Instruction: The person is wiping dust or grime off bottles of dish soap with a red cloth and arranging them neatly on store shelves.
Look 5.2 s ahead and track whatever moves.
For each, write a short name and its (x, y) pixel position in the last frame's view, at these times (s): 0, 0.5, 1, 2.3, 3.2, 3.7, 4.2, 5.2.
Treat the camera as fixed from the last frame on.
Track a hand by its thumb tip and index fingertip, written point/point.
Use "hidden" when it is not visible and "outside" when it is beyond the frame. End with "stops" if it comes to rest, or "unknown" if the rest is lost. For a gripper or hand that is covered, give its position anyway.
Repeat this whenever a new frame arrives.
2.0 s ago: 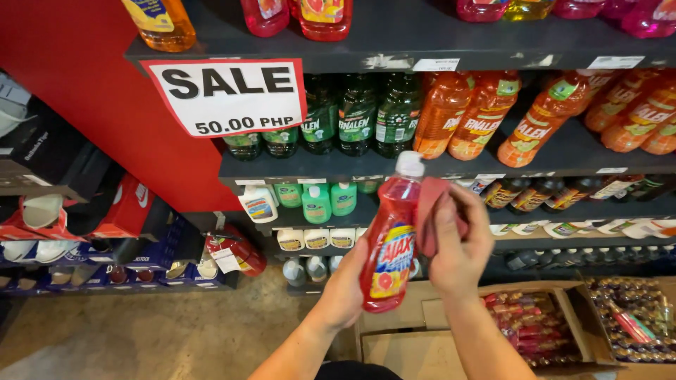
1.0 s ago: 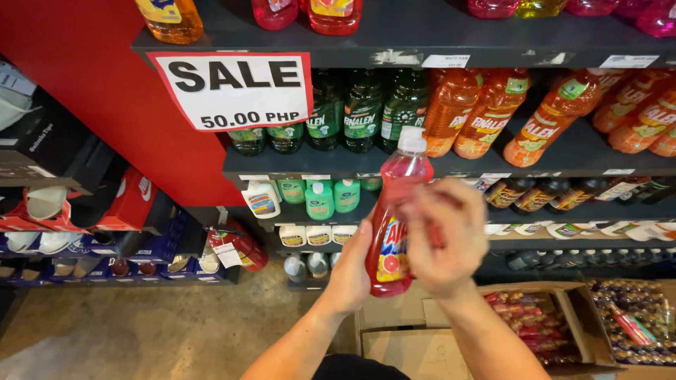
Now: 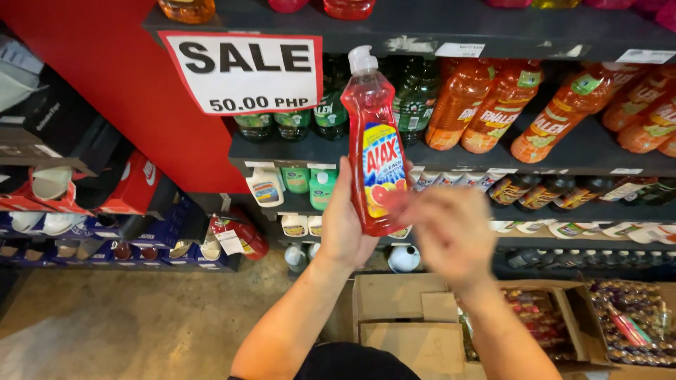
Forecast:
red cleaning cloth: (407, 209) (422, 203) (407, 219) (399, 206) (400, 226) (372, 228) (384, 171) (408, 184)
red Ajax dish soap bottle: (375, 148) (375, 145) (381, 149) (397, 202) (397, 194) (375, 178) (386, 183) (395, 187)
left hand: (340, 160)/(392, 150) (339, 159)/(392, 150) (345, 163)/(400, 155) (385, 210)/(388, 178) (377, 205)/(393, 182) (343, 171)/(378, 165) (356, 175)/(385, 166) (366, 176)/(385, 155)
right hand: (410, 228)/(401, 220) (428, 215)/(423, 196) (414, 230)/(412, 209) (415, 206)/(410, 193) (407, 232)/(414, 220) (380, 253)/(380, 230) (397, 180)/(401, 160) (427, 195)/(426, 177)

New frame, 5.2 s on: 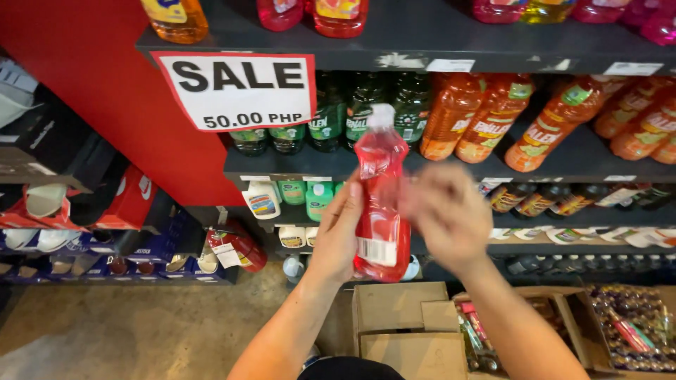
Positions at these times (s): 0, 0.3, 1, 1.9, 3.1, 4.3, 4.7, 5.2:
red cleaning cloth: (393, 194) (375, 222) (372, 261) (394, 172) (358, 248) (396, 262) (421, 265) (457, 154)
red Ajax dish soap bottle: (381, 197) (363, 196) (361, 200) (370, 221) (336, 167) (328, 173) (374, 192) (436, 73)
left hand: (352, 188)/(371, 166) (337, 183)/(355, 163) (338, 188)/(360, 176) (374, 229)/(380, 190) (297, 168)/(344, 152) (281, 167)/(326, 147) (331, 170)/(384, 162) (446, 115)/(437, 63)
right hand: (412, 205)/(409, 188) (399, 234)/(388, 216) (378, 276)/(381, 255) (407, 175)/(408, 156) (364, 258)/(368, 249) (386, 239)/(397, 237) (407, 254)/(404, 210) (446, 152)/(471, 111)

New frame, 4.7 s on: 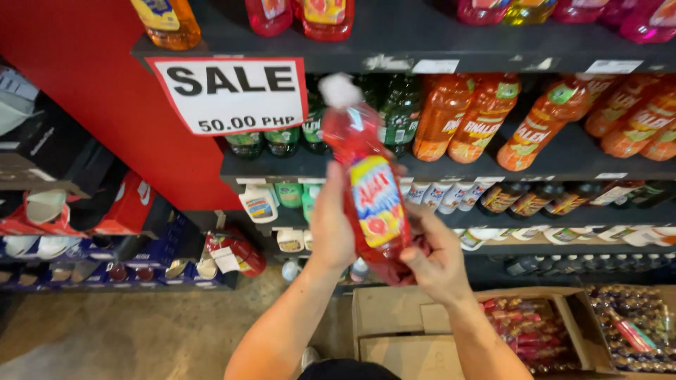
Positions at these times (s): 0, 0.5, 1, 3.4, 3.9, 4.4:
red cleaning cloth: (414, 256) (450, 149) (495, 24) outside outside outside
red Ajax dish soap bottle: (368, 185) (427, 69) outside hidden hidden hidden
left hand: (326, 163)/(378, 155) (436, 108)/(427, 58) outside unknown
right hand: (400, 246)/(398, 204) (439, 147)/(463, 106) (507, 6)/(519, 17) outside unknown

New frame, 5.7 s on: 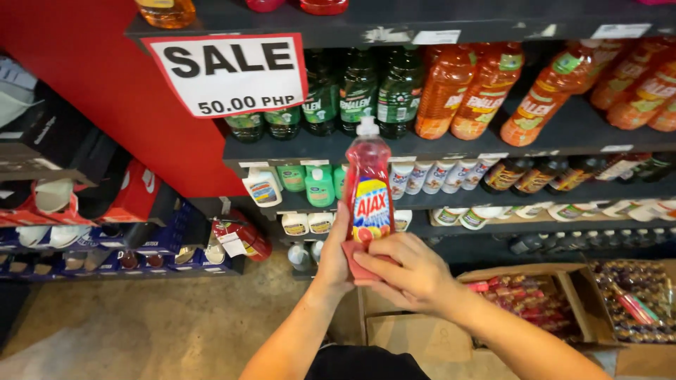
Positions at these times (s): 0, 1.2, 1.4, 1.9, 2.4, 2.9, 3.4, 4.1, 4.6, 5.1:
red cleaning cloth: (361, 263) (376, 184) (376, 271) (372, 279) (360, 262) (359, 180) (365, 198) (340, 261) (358, 233) (325, 190)
red Ajax dish soap bottle: (369, 195) (378, 220) (368, 215) (362, 214) (351, 209) (360, 222) (352, 220) (336, 206) (335, 212) (331, 214)
left hand: (341, 208)/(375, 199) (348, 222)/(377, 214) (336, 218)/(367, 208) (347, 213)/(351, 193) (337, 208)/(343, 187) (364, 232)/(357, 193) (347, 226)/(352, 195) (309, 204)/(331, 186) (312, 199)/(325, 182) (305, 201)/(328, 182)
right hand: (376, 264)/(365, 249) (380, 207)/(379, 187) (378, 267)/(375, 254) (387, 279)/(381, 265) (373, 268)/(371, 241) (365, 191)/(370, 168) (369, 211)/(366, 193) (347, 267)/(341, 248) (361, 233)/(353, 214) (333, 202)/(326, 183)

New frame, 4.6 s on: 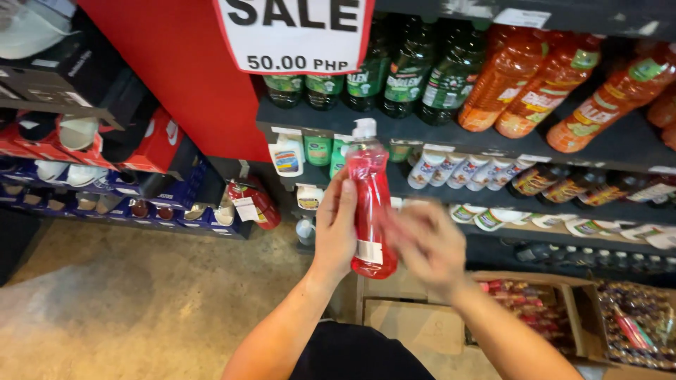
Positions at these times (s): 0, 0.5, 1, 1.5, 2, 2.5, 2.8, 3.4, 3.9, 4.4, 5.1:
red cleaning cloth: (395, 229) (370, 179) (378, 177) (370, 219) (419, 203) (379, 254) (380, 251) (371, 232) (396, 287) (481, 206) outside
red Ajax dish soap bottle: (371, 203) (365, 204) (376, 222) (345, 192) (331, 171) (327, 171) (323, 172) (350, 184) (388, 208) (453, 145) outside
left hand: (349, 185)/(363, 168) (341, 186)/(366, 170) (366, 209)/(375, 180) (314, 166)/(359, 162) (286, 156)/(326, 125) (272, 157)/(306, 120) (272, 159)/(305, 122) (303, 167)/(346, 137) (355, 183)/(390, 166) (460, 186)/(452, 148) outside
right hand: (397, 230)/(394, 208) (375, 193)/(375, 172) (382, 183)/(391, 163) (371, 225)/(370, 209) (411, 213)/(411, 201) (391, 230)/(398, 229) (388, 231)/(394, 229) (395, 225)/(398, 219) (390, 257)/(390, 222) (470, 206)/(485, 166) outside

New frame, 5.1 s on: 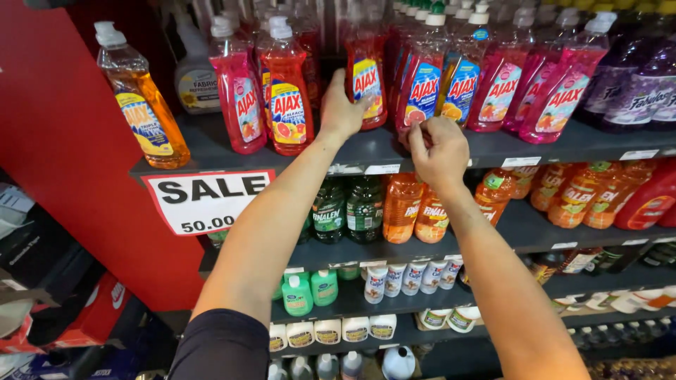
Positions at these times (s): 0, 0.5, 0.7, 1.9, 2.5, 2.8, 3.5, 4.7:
red cleaning cloth: (412, 137) (410, 136) (410, 137) (322, 150) (337, 125) (341, 127) (346, 124) hidden
left hand: (373, 95)/(350, 68) (373, 104)/(353, 64) (372, 106)/(353, 64) (299, 311)/(291, 291) (261, 329)/(256, 315) (255, 329)/(252, 317) (274, 323)/(272, 310) (268, 326)/(265, 315)
right hand: (413, 125)/(425, 138) (415, 123)/(424, 136) (415, 123)/(423, 135) (323, 114)/(331, 96) (305, 87)/(305, 98) (301, 93)/(304, 92) (326, 90)/(328, 80) (311, 117)/(310, 112)

